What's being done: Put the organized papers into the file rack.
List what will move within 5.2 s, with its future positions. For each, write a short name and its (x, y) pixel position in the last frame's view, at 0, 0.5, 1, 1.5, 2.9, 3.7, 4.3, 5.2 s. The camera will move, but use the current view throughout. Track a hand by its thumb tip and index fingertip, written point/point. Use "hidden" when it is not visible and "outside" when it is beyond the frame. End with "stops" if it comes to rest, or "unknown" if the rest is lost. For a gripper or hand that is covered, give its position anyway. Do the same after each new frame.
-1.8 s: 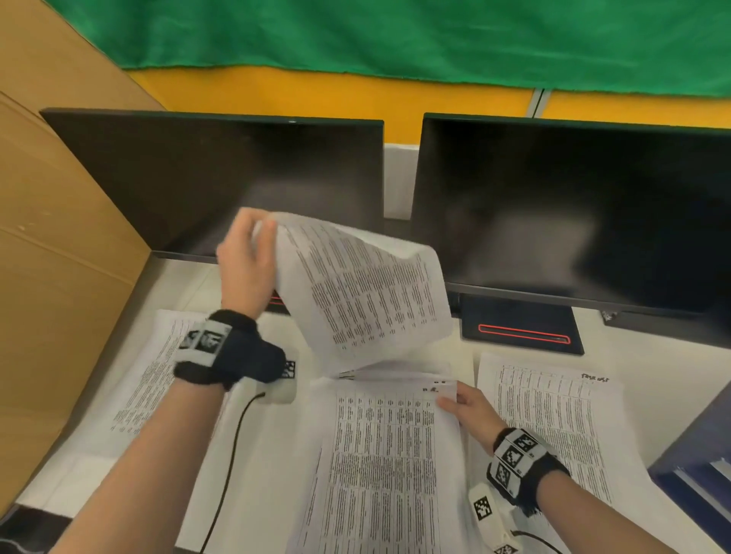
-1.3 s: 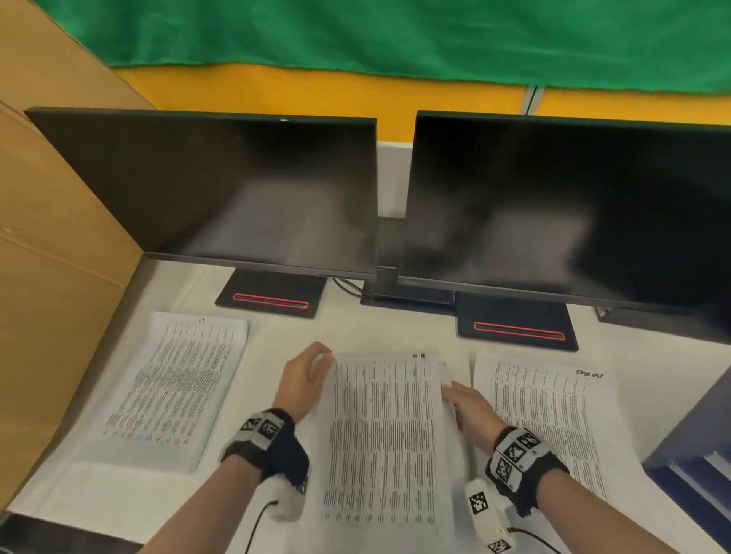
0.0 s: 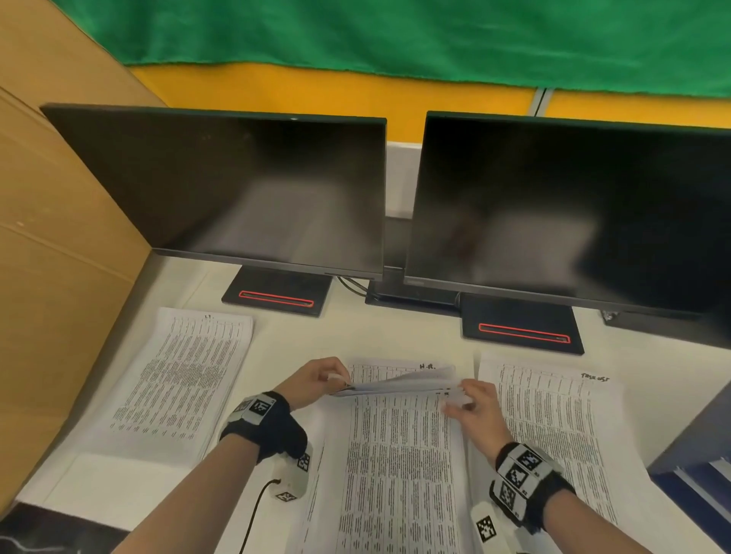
paper stack marked H.R.: (397, 463) (396, 465) (399, 457) (397, 461) (391, 471) (393, 474) (403, 409) (386, 290)
left hand: (346, 383)/(347, 384) (332, 370)/(338, 361) (350, 348)/(341, 356) (242, 223)/(249, 225) (346, 361)/(347, 362) (343, 377)/(342, 373) (357, 347)/(339, 329) (345, 280)/(336, 272)
right hand: (443, 406)/(449, 385) (438, 412)/(436, 405) (438, 402)/(434, 394) (438, 398)/(428, 393) (435, 418)/(430, 404) (440, 409)/(443, 397) (462, 356)/(451, 349) (429, 282)/(435, 273)

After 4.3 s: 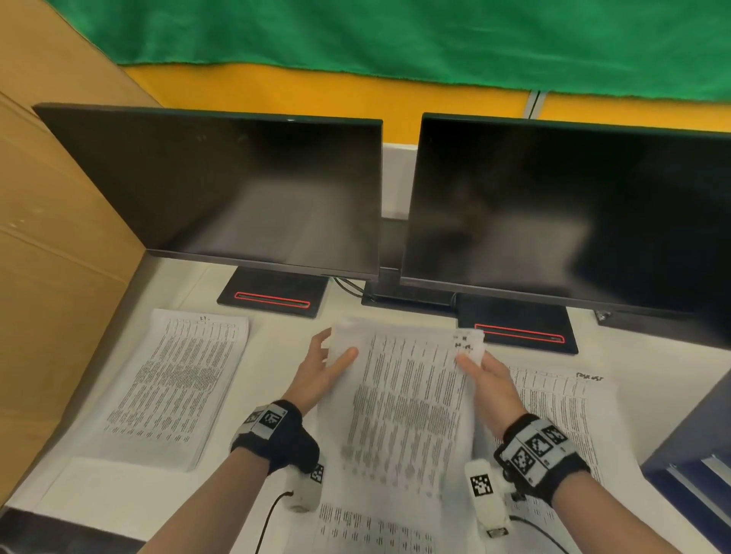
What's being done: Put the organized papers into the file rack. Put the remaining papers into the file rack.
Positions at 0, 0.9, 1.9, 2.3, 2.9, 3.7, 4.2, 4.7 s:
paper stack marked H.R.: (400, 409) (383, 291) (382, 279) (386, 276) (536, 358) outside outside outside
left hand: (354, 348)/(335, 330) (342, 280)/(332, 273) (345, 266)/(328, 260) (346, 253)/(333, 236) (461, 316)/(471, 307) (621, 539)/(641, 515) outside outside
right hand: (458, 356)/(447, 349) (425, 283)/(431, 273) (424, 259)/(431, 253) (433, 260)/(430, 253) (639, 339)/(627, 323) outside outside outside

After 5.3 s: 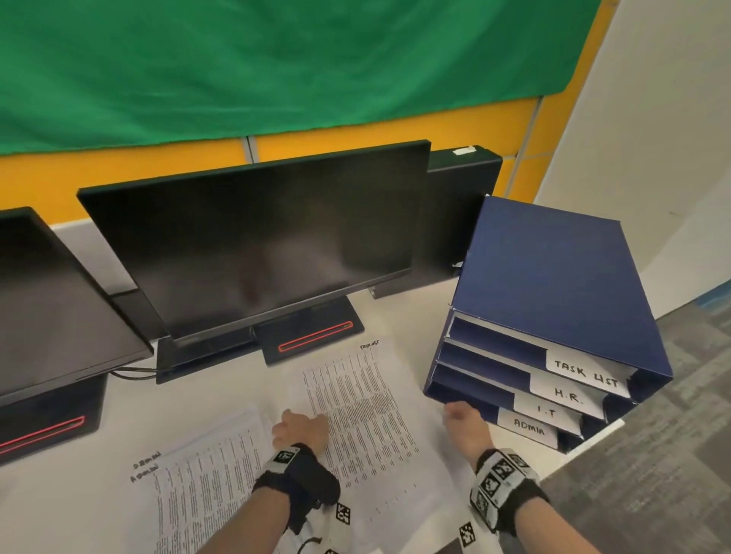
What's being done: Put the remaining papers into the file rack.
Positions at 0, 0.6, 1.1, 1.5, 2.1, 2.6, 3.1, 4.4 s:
paper stack marked Task List: (368, 428) (356, 421) (354, 364) (347, 330) (346, 355) (475, 442) (521, 400) hidden
paper stack marked Admin: (206, 491) (206, 491) (206, 491) (206, 491) (206, 491) (206, 491) (206, 491) (236, 511)
left hand: (319, 417)/(289, 413) (316, 421)/(293, 427) (315, 360)/(317, 345) (302, 335)/(297, 322) (305, 355)/(298, 341) (412, 407)/(424, 390) (444, 408)/(456, 388) (180, 508)/(149, 523)
right hand: (449, 414)/(442, 411) (403, 421)/(395, 398) (408, 369)/(399, 348) (396, 355)/(400, 324) (397, 346)/(391, 337) (537, 433)/(526, 424) (594, 382)/(581, 383) (319, 462)/(317, 464)

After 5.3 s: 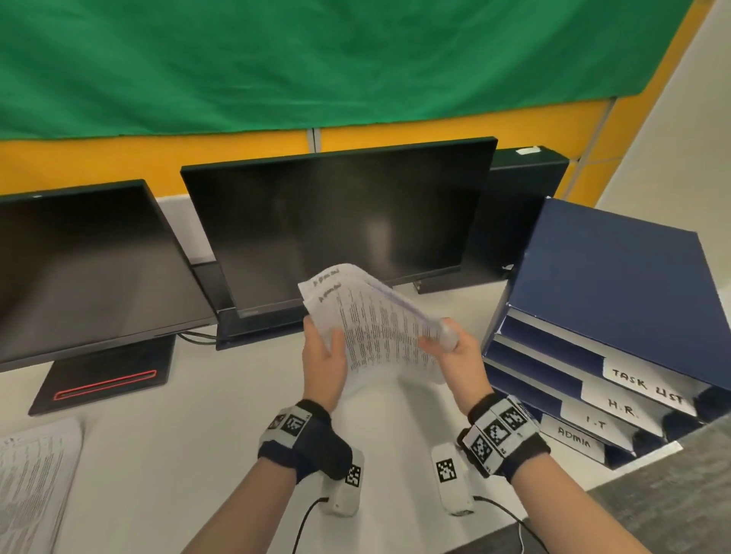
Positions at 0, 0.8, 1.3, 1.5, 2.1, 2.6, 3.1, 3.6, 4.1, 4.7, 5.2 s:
paper stack marked Admin: (377, 329) (388, 331) (407, 346) (422, 367) (519, 483) (546, 446) (556, 422) hidden hidden hidden hidden
paper stack marked I.T.: (34, 485) (34, 485) (34, 485) (34, 485) (34, 485) (34, 485) (34, 485) (34, 485) outside (94, 457) (199, 445)
left hand: (339, 331)/(329, 312) (341, 338)/(338, 324) (346, 361)/(348, 354) (356, 372)/(360, 368) (443, 460)/(452, 451) (477, 446)/(485, 437) (481, 414)/(481, 413) (333, 413)/(338, 416) (62, 531)/(23, 545) (260, 445)/(248, 455) (219, 445)/(203, 458)
right hand: (421, 339)/(418, 324) (436, 321)/(430, 312) (438, 349)/(439, 333) (454, 386)/(455, 363) (568, 527)/(562, 530) (580, 460)/(576, 458) (538, 463)/(535, 459) (455, 427)/(441, 417) (280, 458)/(265, 467) (295, 420)/(281, 417) (311, 425)/(321, 409)

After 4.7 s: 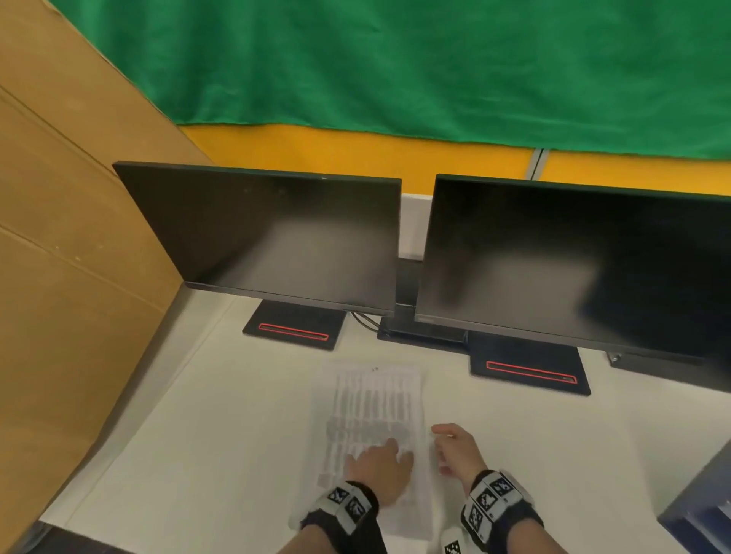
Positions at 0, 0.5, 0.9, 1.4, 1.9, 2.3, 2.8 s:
paper stack marked I.T.: (368, 440) (427, 463) (467, 427) (529, 397) outside outside outside
left hand: (404, 452)/(387, 453) (365, 429)/(347, 432) (385, 388)/(365, 379) (411, 369)/(410, 360) (515, 439)/(532, 427) outside outside
right hand: (439, 444)/(426, 434) (452, 456)/(461, 444) (475, 409)/(466, 394) (495, 377)/(501, 364) (645, 522)/(639, 498) outside outside

